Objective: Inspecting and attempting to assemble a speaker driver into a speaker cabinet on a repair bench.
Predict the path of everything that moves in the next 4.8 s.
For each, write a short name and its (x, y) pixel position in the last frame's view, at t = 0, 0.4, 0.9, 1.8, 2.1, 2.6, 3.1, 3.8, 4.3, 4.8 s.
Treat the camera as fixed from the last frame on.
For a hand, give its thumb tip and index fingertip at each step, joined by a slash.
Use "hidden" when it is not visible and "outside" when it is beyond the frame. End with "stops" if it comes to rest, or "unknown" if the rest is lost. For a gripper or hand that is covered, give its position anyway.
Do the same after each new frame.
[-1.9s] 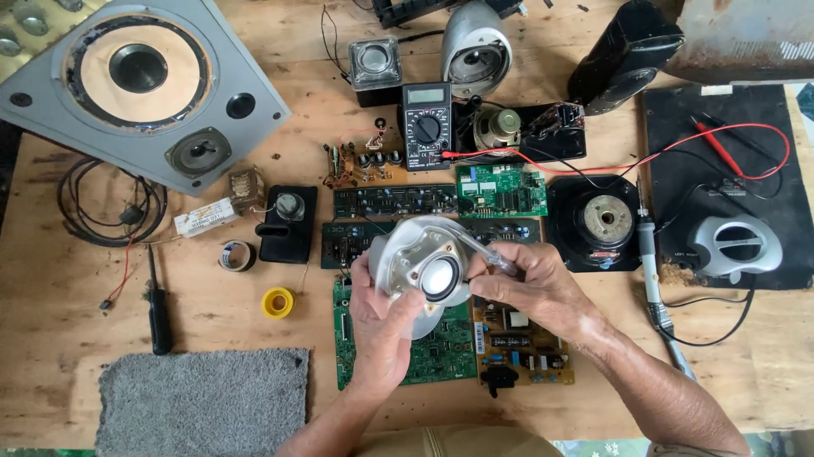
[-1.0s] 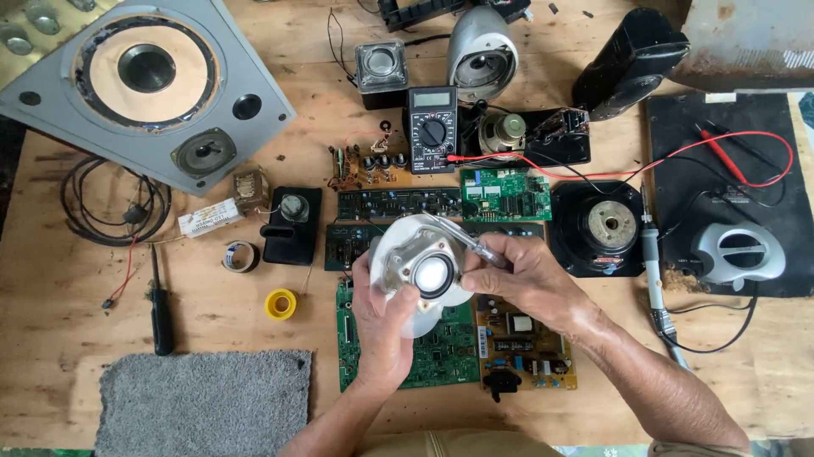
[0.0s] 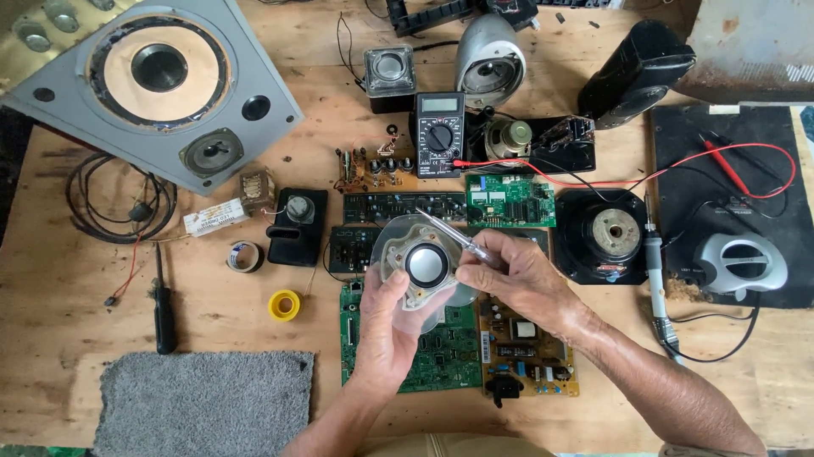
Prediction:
clear-handled tester screwdriver: (467, 242) (461, 243) (537, 265) (555, 280) (553, 281) (552, 280) (533, 283) (525, 287) (507, 285) (503, 286)
left hand: (403, 277)/(400, 249) (402, 273)/(404, 246) (393, 275)/(394, 246) (399, 278)/(396, 246) (400, 278)/(398, 245) (405, 280)/(395, 243) (401, 282)/(389, 250) (400, 284)/(380, 251) stops
right hand: (460, 271)/(463, 275) (457, 271)/(462, 274) (552, 281)/(538, 253) (569, 290)/(559, 271) (569, 287)/(559, 271) (564, 286)/(556, 270) (556, 297)/(545, 269) (546, 296)/(544, 274) (531, 310)/(527, 282) (533, 295)/(524, 286)

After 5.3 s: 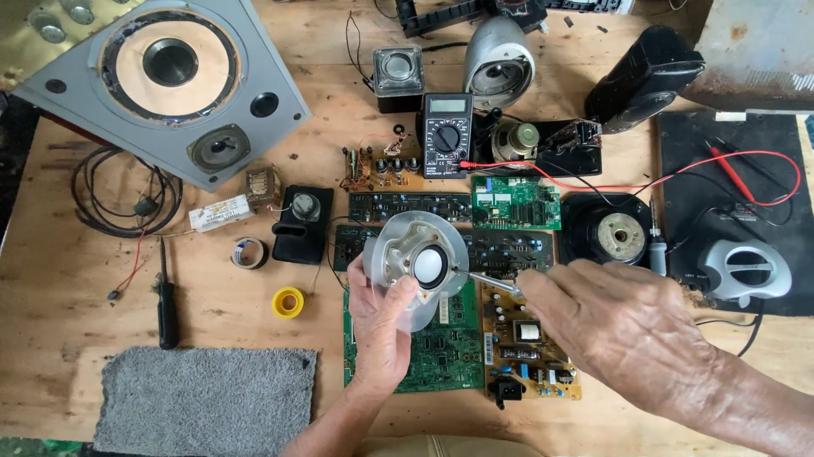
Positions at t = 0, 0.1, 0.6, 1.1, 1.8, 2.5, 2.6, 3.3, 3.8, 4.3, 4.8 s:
small speaker in clear and silver housing: (418, 267) (418, 266) (413, 265) (411, 266) (413, 265) (417, 265) (417, 265) (419, 264) (427, 261) (447, 268) (454, 272)
clear-handled tester screwdriver: (511, 288) (510, 285) (503, 284) (500, 278) (505, 284) (509, 279) (511, 280) (513, 280) (620, 251) (605, 331) (587, 322)
left hand: (409, 283)/(381, 253) (410, 283)/(382, 252) (404, 283)/(377, 254) (401, 283)/(375, 255) (402, 281)/(377, 253) (405, 279)/(381, 253) (406, 280)/(383, 253) (407, 280)/(382, 253) (411, 273)/(404, 236) (430, 281)/(416, 241) (438, 288)/(428, 243)
right hand: (534, 285)/(544, 298) (535, 277)/(530, 283) (543, 274)/(523, 275) (505, 294)/(521, 266) (503, 295)/(533, 284) (512, 290)/(537, 274) (506, 297)/(541, 277) (548, 272)/(539, 275) (661, 285)/(650, 271) (614, 331)/(607, 323) (608, 325)/(602, 320)

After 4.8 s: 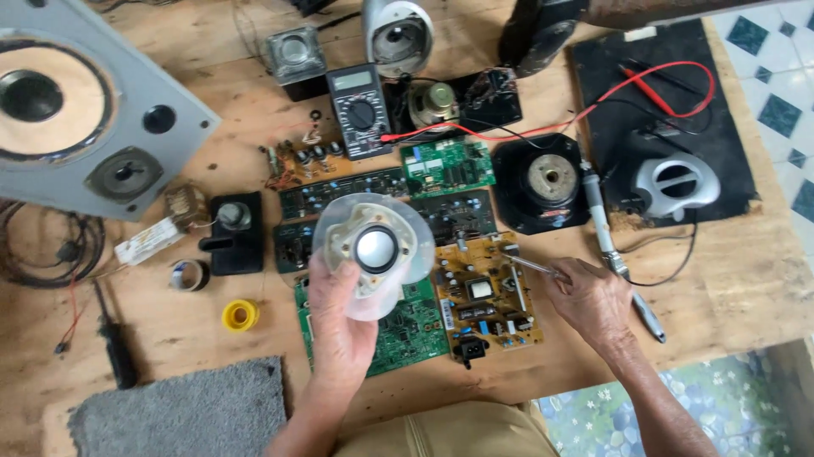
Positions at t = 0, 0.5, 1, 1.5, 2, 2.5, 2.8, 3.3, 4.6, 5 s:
small speaker in clear and silver housing: (373, 251) (365, 254) (311, 263) (293, 269) (289, 266) (295, 267) (295, 266) (311, 253) (326, 247) (334, 251)
clear-handled tester screwdriver: (539, 268) (543, 230) (381, 236) (370, 240) (370, 235) (366, 233) (358, 237) (357, 232) (457, 262) (450, 271)
left hand: (355, 271)/(345, 227) (341, 288)/(328, 236) (321, 307)/(261, 263) (332, 305)/(241, 290) (321, 308)/(245, 283) (332, 305)/(244, 287) (321, 300)/(253, 274) (318, 287)/(268, 255) (343, 294)/(284, 238) (353, 297)/(281, 246)
right hand: (559, 267)/(553, 263) (516, 262)/(515, 251) (367, 287)/(365, 293) (355, 292)/(363, 301) (358, 288)/(356, 292) (355, 291)/(369, 293) (352, 287)/(363, 291) (346, 278)/(368, 280) (480, 266)/(475, 236) (465, 262)/(460, 251)

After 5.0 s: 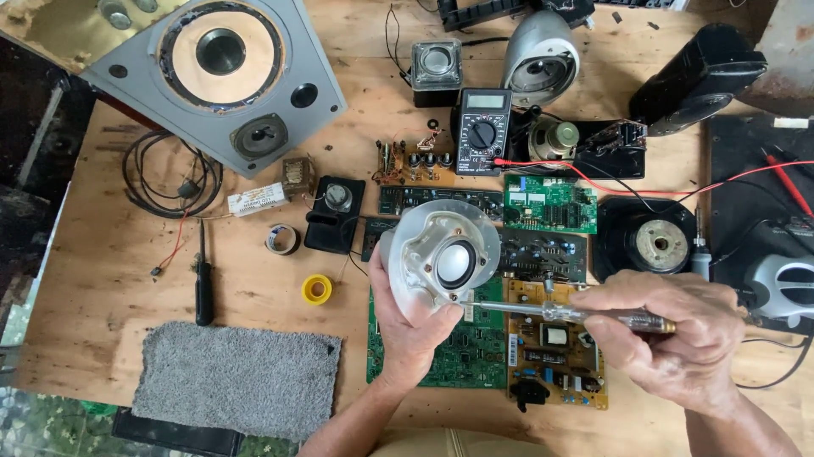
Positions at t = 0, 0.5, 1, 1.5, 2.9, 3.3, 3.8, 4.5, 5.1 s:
small speaker in clear and silver housing: (443, 259) (441, 261) (430, 261) (424, 257) (426, 256) (427, 257) (427, 256) (425, 257) (433, 257)
clear-handled tester screwdriver: hidden hidden (530, 319) (521, 325) (499, 319) (501, 313) (495, 310) (506, 314) (539, 331)
left hand: (455, 308)/(389, 239) (455, 308)/(388, 239) (452, 306)/(382, 241) (450, 302)/(377, 239) (442, 299)/(387, 238) (431, 295)/(381, 242) stops
right hand: (587, 309)/(581, 297) (580, 306)/(576, 294) (566, 340)/(561, 317) (534, 359)/(547, 324) (543, 312)/(533, 315) (537, 307)/(531, 295) (543, 295)/(533, 293) (511, 329)/(546, 306) (531, 347)/(562, 319)

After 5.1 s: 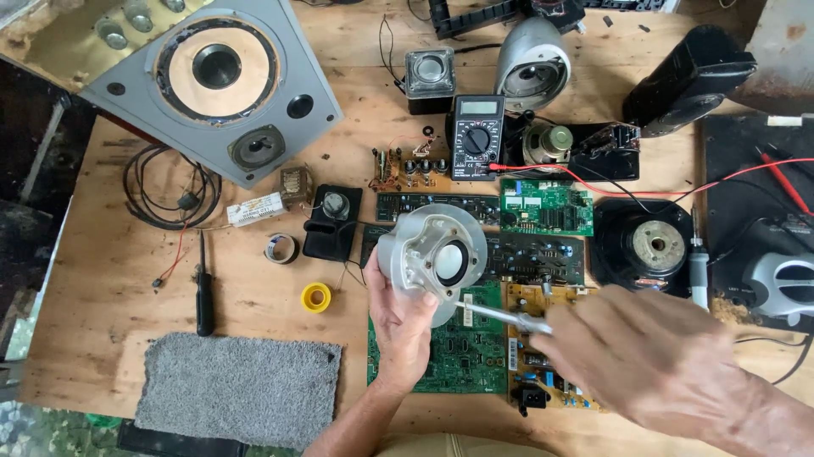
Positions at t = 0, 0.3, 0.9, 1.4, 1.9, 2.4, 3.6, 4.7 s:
small speaker in clear and silver housing: (432, 259) (427, 260) (492, 305) (532, 330) (532, 374) (504, 337) (370, 88) (376, 119)
clear-handled tester screwdriver: (527, 322) (654, 319) (650, 352) (651, 360) stops
left hand: (431, 296)/(392, 241) (412, 294)/(386, 236) (504, 361)/(460, 269) (531, 390)/(505, 286) (519, 424)/(538, 330) (482, 382)/(499, 292) (325, 74)/(347, 81) (336, 101)/(356, 100)
right hand: (531, 346)/(562, 318) (674, 338)/(682, 319) (659, 367)/(674, 361) (655, 332)/(629, 293) (580, 268)/(492, 318) (561, 226)/(537, 236) (405, 65)/(398, 53) (469, 41)/(464, 45)

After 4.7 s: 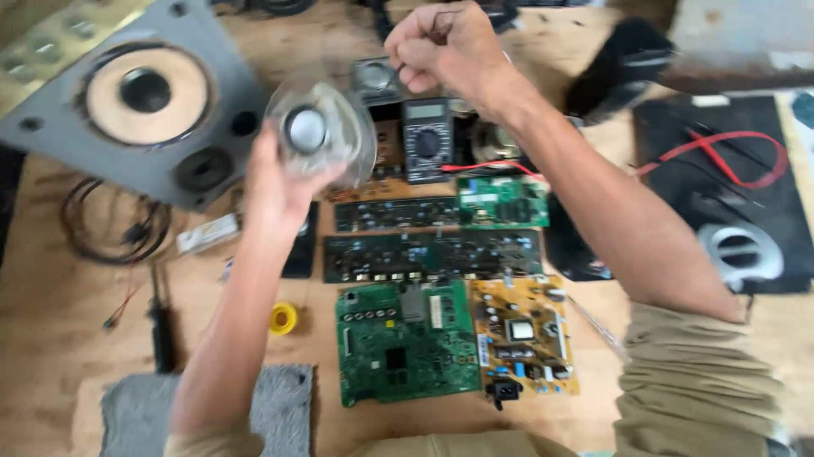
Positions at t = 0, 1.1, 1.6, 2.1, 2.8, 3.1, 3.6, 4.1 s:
small speaker in clear and silver housing: (318, 132) (447, 327) (282, 141) (353, 161) (370, 319) (369, 312) (335, 216) (309, 134)
silver plastic speaker front cover: (741, 253) (741, 253) (722, 250) (681, 199) (433, 164) (398, 158) (399, 51) (339, 22)
left hand: (273, 118)/(295, 114) (403, 277)/(436, 263) (223, 130)/(256, 120) (317, 127)/(341, 118) (385, 269)/(425, 239) (380, 260)/(419, 242) (305, 177)/(344, 173) (260, 120)/(283, 124)
right hand: (396, 49)/(391, 53) (548, 228)/(545, 201) (698, 265)/(732, 238) (715, 205)/(674, 167) (482, 140)/(397, 155) (445, 148)/(354, 153) (446, 59)/(392, 43) (353, 28)/(328, 15)

